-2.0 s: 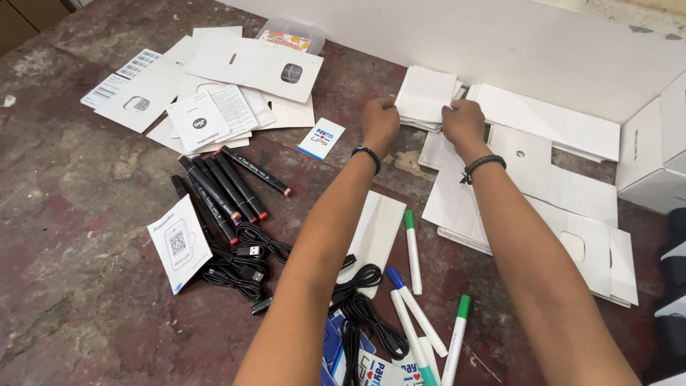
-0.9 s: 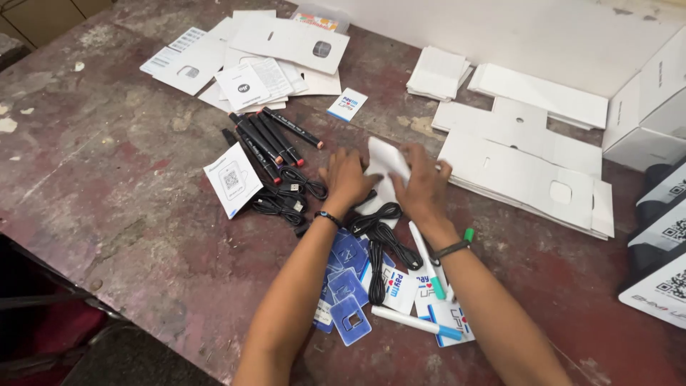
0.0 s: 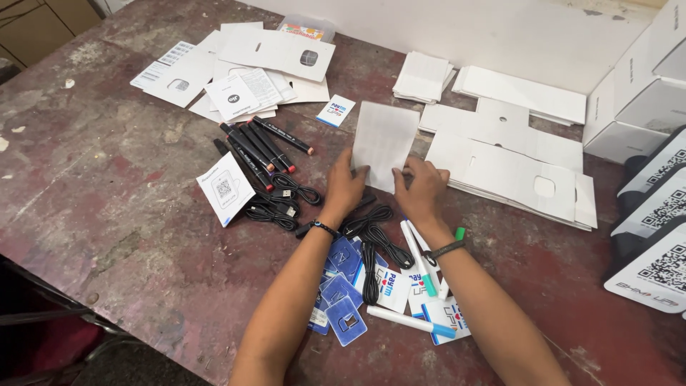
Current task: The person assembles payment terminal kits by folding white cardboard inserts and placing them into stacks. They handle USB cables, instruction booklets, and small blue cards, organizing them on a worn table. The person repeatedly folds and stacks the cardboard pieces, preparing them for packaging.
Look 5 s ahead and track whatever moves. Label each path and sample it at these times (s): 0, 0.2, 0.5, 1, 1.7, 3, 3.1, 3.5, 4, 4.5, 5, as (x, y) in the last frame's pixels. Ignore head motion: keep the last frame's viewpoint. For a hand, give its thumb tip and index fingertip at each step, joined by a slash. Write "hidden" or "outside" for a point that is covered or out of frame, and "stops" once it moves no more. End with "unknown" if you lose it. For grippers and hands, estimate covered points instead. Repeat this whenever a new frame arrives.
small white folded cardboard insert: (383, 145) (387, 140) (388, 136) (388, 149) (391, 144) (393, 131) (396, 125) (421, 105) (430, 56) (421, 63) (416, 70)
left hand: (367, 165)/(359, 151) (367, 164)/(359, 152) (367, 162)/(357, 147) (371, 161)/(362, 148) (379, 161)/(365, 145) (366, 168)/(366, 144) (369, 166)/(369, 141) (396, 143)/(398, 122) (406, 89)/(400, 68) (400, 87)/(397, 84) (393, 105)/(383, 97)
right hand: (394, 171)/(400, 168) (396, 168)/(404, 167) (397, 166)/(407, 150) (391, 169)/(407, 153) (398, 163)/(407, 154) (407, 168)/(402, 152) (406, 166)/(406, 147) (430, 136)/(436, 119) (435, 88)/(446, 71) (437, 105)/(434, 89) (400, 140)/(398, 125)

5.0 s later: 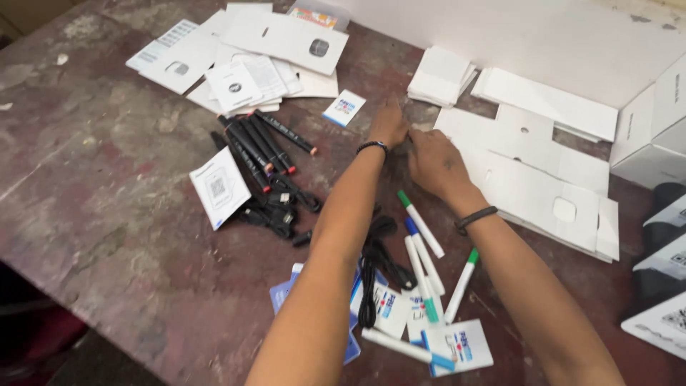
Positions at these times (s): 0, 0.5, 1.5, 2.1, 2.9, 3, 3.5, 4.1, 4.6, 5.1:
white cardboard insert with cutouts: (188, 57) (188, 57) (188, 57) (188, 57) (188, 57) (188, 57) (188, 57) (220, 87) (210, 38) (351, 142)
white cardboard insert with cutouts: (316, 85) (316, 85) (316, 85) (359, 161) (376, 162) stops
pile of cardboard inserts and leaflets: (272, 60) (272, 60) (269, 63) (287, 124) (295, 131) stops
white Jio booklet: (234, 86) (234, 86) (243, 80) (330, 152) (320, 184) stops
left hand: (407, 109)/(397, 100) (294, 113)/(285, 97) (286, 108)/(280, 90) (347, 156)/(323, 161) (273, 122)/(250, 127) (253, 111)/(240, 120) (219, 104)/(181, 85) (238, 127)/(215, 106) (202, 40)/(188, 22) (349, 153)/(344, 147)
right hand: (413, 153)/(412, 136) (382, 193)/(383, 170) (383, 190)/(386, 167) (386, 196)/(388, 168) (385, 195)/(389, 166) (386, 194)/(388, 165) (386, 190)/(389, 161) (385, 192)/(387, 163) (393, 195)/(391, 176) (393, 184)/(408, 152)

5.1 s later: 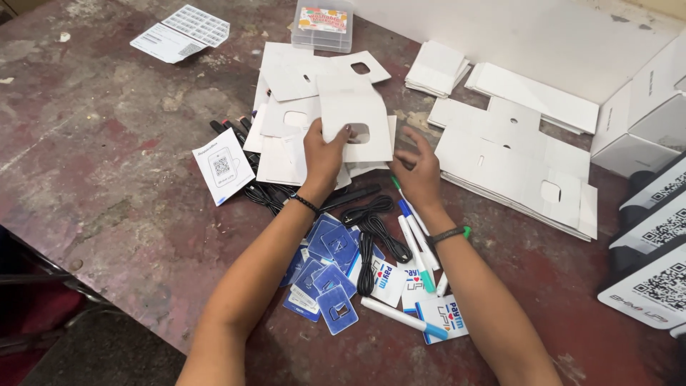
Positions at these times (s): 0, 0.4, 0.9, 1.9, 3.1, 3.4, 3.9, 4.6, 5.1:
white cardboard insert with cutouts: (353, 116) (337, 119) (259, 106) (320, 98) (456, 200) (456, 149) (453, 198) (448, 169) (456, 198)
white cardboard insert with cutouts: (384, 148) (384, 148) (394, 145) (471, 78) (487, 151) (501, 152) (469, 130) (474, 114) (482, 147)
left hand: (349, 128)/(344, 123) (330, 125)/(327, 122) (289, 127)/(267, 119) (324, 129)/(319, 114) (442, 181)/(446, 182) (446, 184)/(450, 175) (447, 193)/(453, 168) (449, 193)/(454, 168) (432, 168)/(435, 158)
right hand: (388, 160)/(404, 130) (418, 146)/(433, 130) (406, 151)/(403, 143) (507, 130)/(513, 116) (536, 191)/(558, 180) (543, 190)/(561, 178) (516, 190)/(521, 184) (495, 192)/(499, 188) (547, 190)/(553, 180)

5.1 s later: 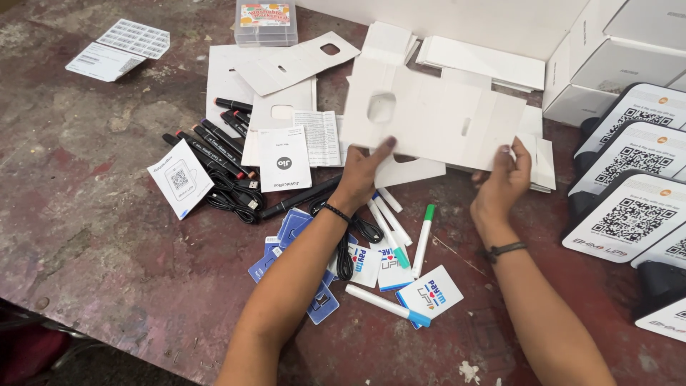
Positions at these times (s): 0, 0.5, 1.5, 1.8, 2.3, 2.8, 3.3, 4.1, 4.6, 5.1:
white cardboard insert with cutouts: (413, 169) (404, 124) (325, 93) (321, 87) (418, 130) (449, 142) (441, 134) (485, 133) (474, 143) (471, 143)
white cardboard insert with cutouts: (432, 116) (460, 157) (412, 132) (401, 125) (416, 134) (449, 142) (441, 134) (487, 129) (474, 139) (470, 140)
left hand: (391, 145)/(393, 134) (371, 139)/(407, 137) (368, 127)/(378, 122) (355, 124)/(375, 122) (389, 141)/(381, 123) (378, 141)/(369, 129) (367, 134)/(363, 128) (401, 161)/(397, 119) (412, 165)/(408, 127) (408, 161)/(401, 128)
right hand: (503, 147)/(508, 137) (542, 142)/(537, 131) (522, 144)/(473, 146) (461, 167)/(466, 139) (474, 152)/(483, 137) (499, 153)/(517, 139) (488, 153)/(507, 140) (548, 149)/(571, 141) (533, 155)/(556, 148) (533, 155)/(552, 152)

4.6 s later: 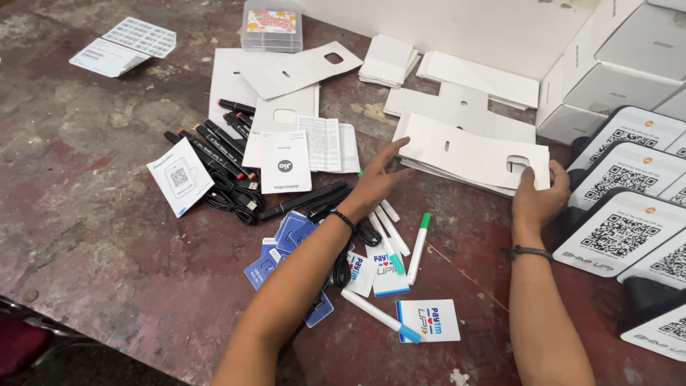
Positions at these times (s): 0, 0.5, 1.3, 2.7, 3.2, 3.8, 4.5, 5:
bunch of small blue cards: (288, 263) (288, 263) (288, 263) (288, 263) (288, 263) (285, 251) (310, 260) (307, 231)
white marker with light blue cap: (381, 315) (381, 315) (381, 315) (381, 315) (382, 250) (343, 253) hidden hidden
white marker with green cap: (419, 249) (419, 249) (419, 249) (419, 249) (427, 226) (421, 224) (428, 222) (428, 222)
coiled black USB cables: (349, 241) (349, 241) (349, 241) (349, 241) (347, 213) (341, 189) stops
left hand: (413, 174)/(410, 138) (409, 170)/(403, 138) (410, 169)/(407, 144) (423, 192)/(418, 160) (382, 290)/(410, 284) (347, 294)/(325, 233) (351, 259)/(304, 216) (299, 212)/(290, 215)
right hand: (528, 170)/(550, 164) (528, 170)/(547, 168) (520, 171)/(537, 169) (458, 177)/(468, 159) (381, 238)/(371, 219) (370, 240)/(366, 219) (355, 261)/(344, 235) (358, 255)/(348, 235)

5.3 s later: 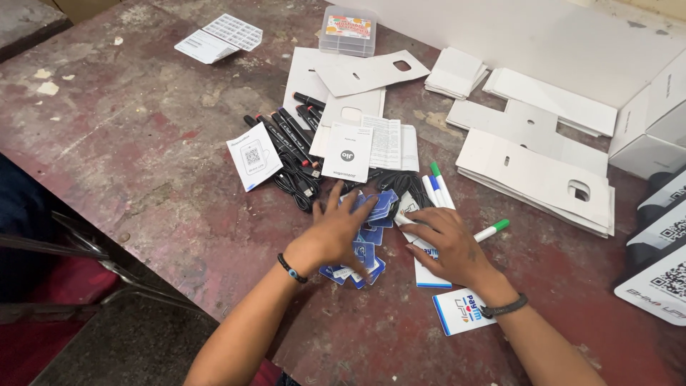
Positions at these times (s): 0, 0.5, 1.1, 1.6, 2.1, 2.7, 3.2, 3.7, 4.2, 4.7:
white Jio booklet: (347, 152) (347, 152) (347, 152) (347, 152) (347, 152) (347, 152) (347, 152) (381, 157) (396, 151) (408, 167)
bunch of small blue cards: (361, 234) (353, 230) (368, 221) (404, 211) (261, 140) (209, 142) (172, 144) hidden hidden hidden
left hand: (365, 274)/(374, 195) (346, 233)/(352, 202) (361, 195)/(351, 176) (407, 227)/(407, 196) (263, 140)/(237, 127) (218, 116)/(180, 115) (233, 111)/(179, 94) (372, 216)/(372, 175) (359, 156)/(364, 151) (394, 210)/(391, 201)
right hand: (410, 247)/(404, 227) (410, 247)/(403, 228) (401, 258)/(405, 217) (417, 230)/(424, 206) (437, 215)/(458, 178) (438, 218)/(450, 184) (439, 216)/(444, 190) (445, 213)/(459, 189) (460, 209)/(471, 191) (509, 211)/(513, 200)

